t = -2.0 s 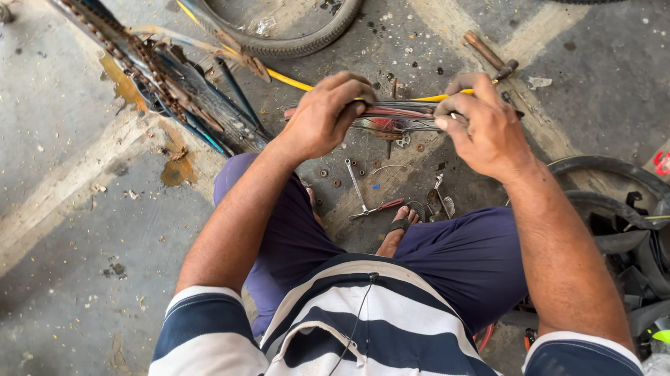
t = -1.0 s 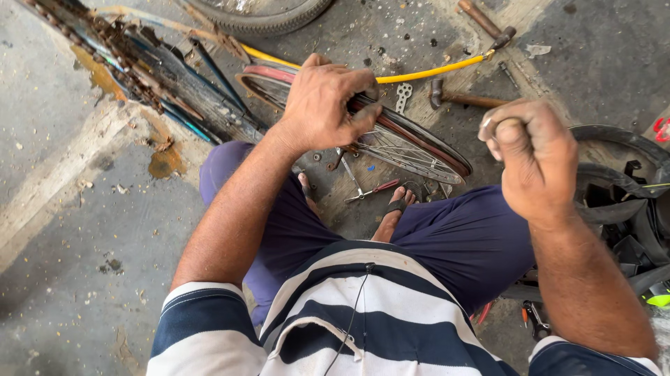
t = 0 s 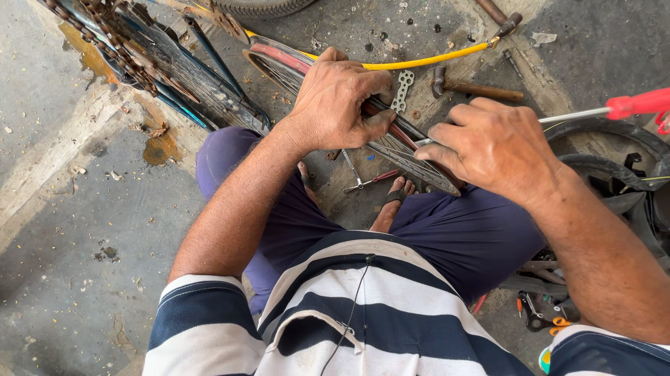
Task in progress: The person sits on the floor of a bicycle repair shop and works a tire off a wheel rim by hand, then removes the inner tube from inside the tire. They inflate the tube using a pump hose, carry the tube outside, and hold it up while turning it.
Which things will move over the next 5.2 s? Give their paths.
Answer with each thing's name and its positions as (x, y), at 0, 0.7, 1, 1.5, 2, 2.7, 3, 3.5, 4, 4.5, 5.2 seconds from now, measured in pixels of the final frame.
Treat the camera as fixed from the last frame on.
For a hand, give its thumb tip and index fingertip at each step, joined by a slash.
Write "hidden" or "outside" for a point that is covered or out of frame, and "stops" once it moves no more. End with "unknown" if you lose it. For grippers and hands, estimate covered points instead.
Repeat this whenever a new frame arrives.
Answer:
spoked bicycle wheel with red rim tape: (354, 115) (358, 121) (355, 126) (353, 135) (355, 137) (349, 136) (351, 136) (348, 132) (347, 125) (346, 116) (354, 113)
red-handled screwdriver: (560, 118) (509, 115) (502, 121) (491, 127) (485, 132) (477, 140) (453, 147) (449, 149) (443, 138) (442, 125) (415, 138)
left hand: (383, 124)/(378, 100) (401, 145)/(412, 138) (398, 157)/(405, 147) (397, 176)/(407, 153) (397, 173)/(397, 151) (380, 169)/(395, 146) (373, 166)/(391, 141) (370, 163)/(386, 138) (371, 153)/(387, 128) (375, 144)/(382, 120) (371, 107)/(369, 99)
right hand: (422, 155)/(444, 141) (422, 153)/(441, 145) (418, 159)/(436, 149) (417, 165)/(424, 152) (414, 156)/(431, 155) (408, 150)/(416, 153) (411, 149)/(407, 129) (398, 151)/(401, 122) (397, 137)/(408, 115) (396, 115)/(411, 100) (386, 103)/(415, 86)

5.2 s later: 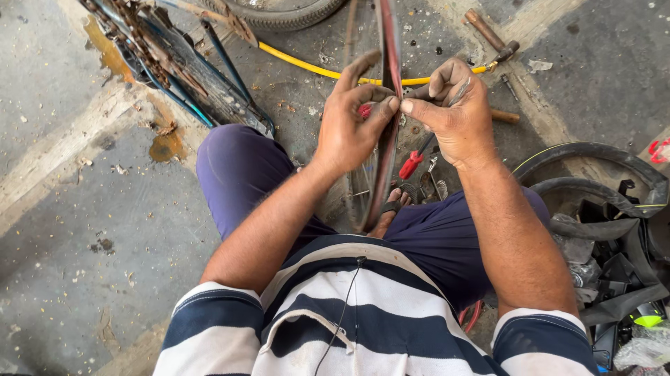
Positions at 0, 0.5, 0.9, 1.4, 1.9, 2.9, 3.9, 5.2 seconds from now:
red-handled screwdriver: (432, 136) (428, 137) (425, 135) (431, 143) (432, 148) (418, 137) (404, 123) (419, 125)
left hand: (394, 105)/(392, 98) (392, 99)/(386, 100) (385, 126)/(380, 118) (379, 137)/(373, 128) (375, 150)/(370, 140) (372, 153)/(363, 96) (375, 154)/(373, 96) (383, 129)/(376, 88)
right hand: (407, 102)/(435, 89) (400, 105)/(432, 91) (400, 111)/(429, 94) (392, 125)/(421, 109) (389, 140)/(419, 124) (384, 106)/(406, 86) (389, 82)/(401, 76) (390, 100)/(402, 77)

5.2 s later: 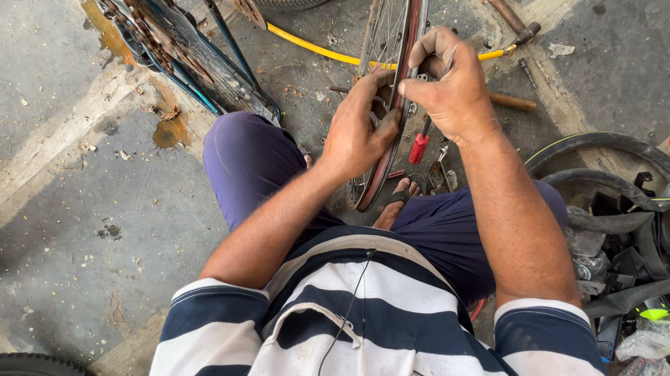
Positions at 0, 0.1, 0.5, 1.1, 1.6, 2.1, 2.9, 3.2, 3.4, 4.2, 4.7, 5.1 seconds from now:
spoked bicycle wheel with red rim tape: (389, 86) (388, 83) (392, 72) (396, 74) (385, 79) (389, 78) (384, 66) (375, 61) (389, 63) (393, 62) (382, 66) (396, 56)
red-handled screwdriver: (431, 113) (434, 109) (444, 91) (445, 90) (427, 103) (434, 93) (437, 141) (438, 154) (438, 161) stops
left hand: (395, 115)/(389, 74) (392, 131)/(387, 87) (374, 170)/(375, 141) (386, 142)/(381, 119) (393, 102)/(385, 91) (387, 134)/(381, 114) (396, 127)/(377, 61) (394, 84)/(374, 17) (420, 71)/(391, 9) (394, 119)/(383, 67) (398, 114)/(376, 58) (401, 128)/(387, 74)
right hand: (403, 85)/(416, 62) (407, 81)/(419, 58) (420, 52)/(435, 33) (431, 34)/(438, 24) (404, 68)/(415, 42) (421, 41)/(450, 14) (423, 71)/(428, 71) (400, 135)/(413, 126) (375, 118)/(378, 107) (389, 108)/(364, 113) (376, 114)/(361, 118) (381, 112)/(363, 109)

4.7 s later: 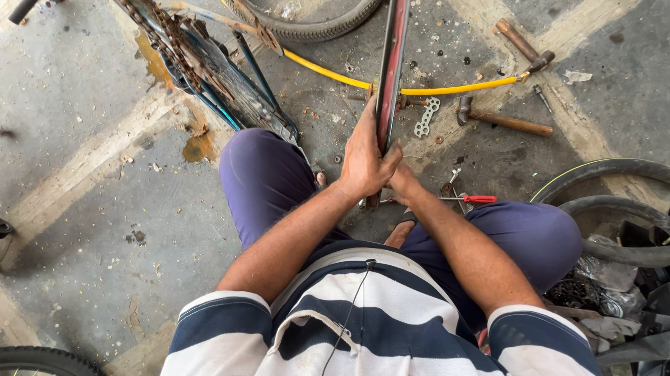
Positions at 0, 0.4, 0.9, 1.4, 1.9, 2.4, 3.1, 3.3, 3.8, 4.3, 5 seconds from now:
spoked bicycle wheel with red rim tape: (385, 98) (399, 89) (392, 103) (384, 107) (382, 108) (387, 106) (402, 106) (396, 115) (390, 118) (385, 119) (381, 120)
left hand: (397, 143)/(374, 90) (401, 157)/(386, 105) (401, 113)/(385, 86) (397, 50)/(389, 50) (388, 49)/(382, 57) (395, 48)/(389, 52) (418, 92)/(422, 76) (396, 131)/(404, 104) (401, 130)/(401, 115) (408, 134)/(408, 119) (401, 134)/(403, 114)
right hand: (382, 144)/(369, 147) (387, 142)/(371, 140) (376, 147)/(369, 145) (365, 155)/(367, 156) (355, 154)/(366, 163) (355, 152)/(363, 164) (438, 101)/(447, 85) (424, 121)/(425, 105) (423, 121)/(423, 111) (435, 119)/(433, 118) (422, 119)/(419, 112)

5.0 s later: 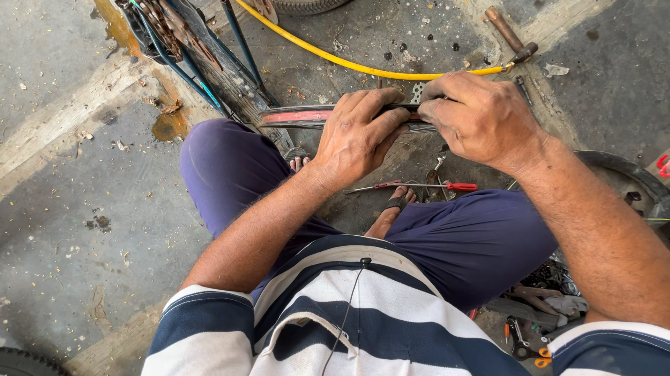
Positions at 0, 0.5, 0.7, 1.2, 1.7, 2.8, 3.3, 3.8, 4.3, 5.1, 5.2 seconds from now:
spoked bicycle wheel with red rim tape: (383, 117) (384, 116) (383, 117) (385, 115) (388, 113) (389, 116) (392, 114) (417, 104) (453, 109) (442, 121) (448, 112)
left hand: (403, 133)/(408, 112) (397, 133)/(410, 115) (396, 136)/(409, 121) (403, 131)/(410, 110) (399, 129)/(412, 110) (397, 133)/(411, 109) (392, 137)/(413, 105) (353, 118)/(346, 85) (400, 151)/(399, 119) (393, 187)/(380, 171) (399, 176)/(389, 161)
right hand: (428, 118)/(425, 111) (437, 113)/(423, 109) (436, 115)/(432, 112) (433, 115)/(429, 106) (432, 127)/(440, 118) (419, 110)/(434, 97) (440, 111)/(436, 103) (510, 87)/(517, 77) (506, 102)/(512, 82) (492, 113)/(500, 85) (478, 118)/(486, 89)

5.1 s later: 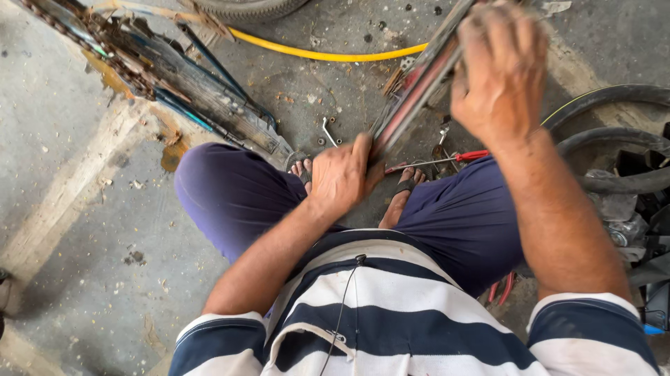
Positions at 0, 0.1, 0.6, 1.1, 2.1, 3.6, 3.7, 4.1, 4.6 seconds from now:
spoked bicycle wheel with red rim tape: (419, 86) (423, 74) (438, 76) (430, 80) (427, 87) (379, 94) (378, 94) (412, 99) (423, 100)
left hand: (382, 168)/(365, 154) (386, 155)/(370, 141) (393, 151)/(379, 132) (373, 165)/(358, 158) (376, 177)/(360, 163) (373, 145)/(349, 105) (375, 141)/(363, 103) (373, 105)/(372, 102) (382, 102)/(378, 103)
right hand: (474, 64)/(473, 29) (459, 73)/(458, 37) (445, 87)/(436, 82) (452, 86)/(441, 88) (461, 77)/(451, 78) (406, 96)/(408, 91) (409, 94)/(410, 90) (423, 94)/(421, 93) (424, 91)/(424, 86)

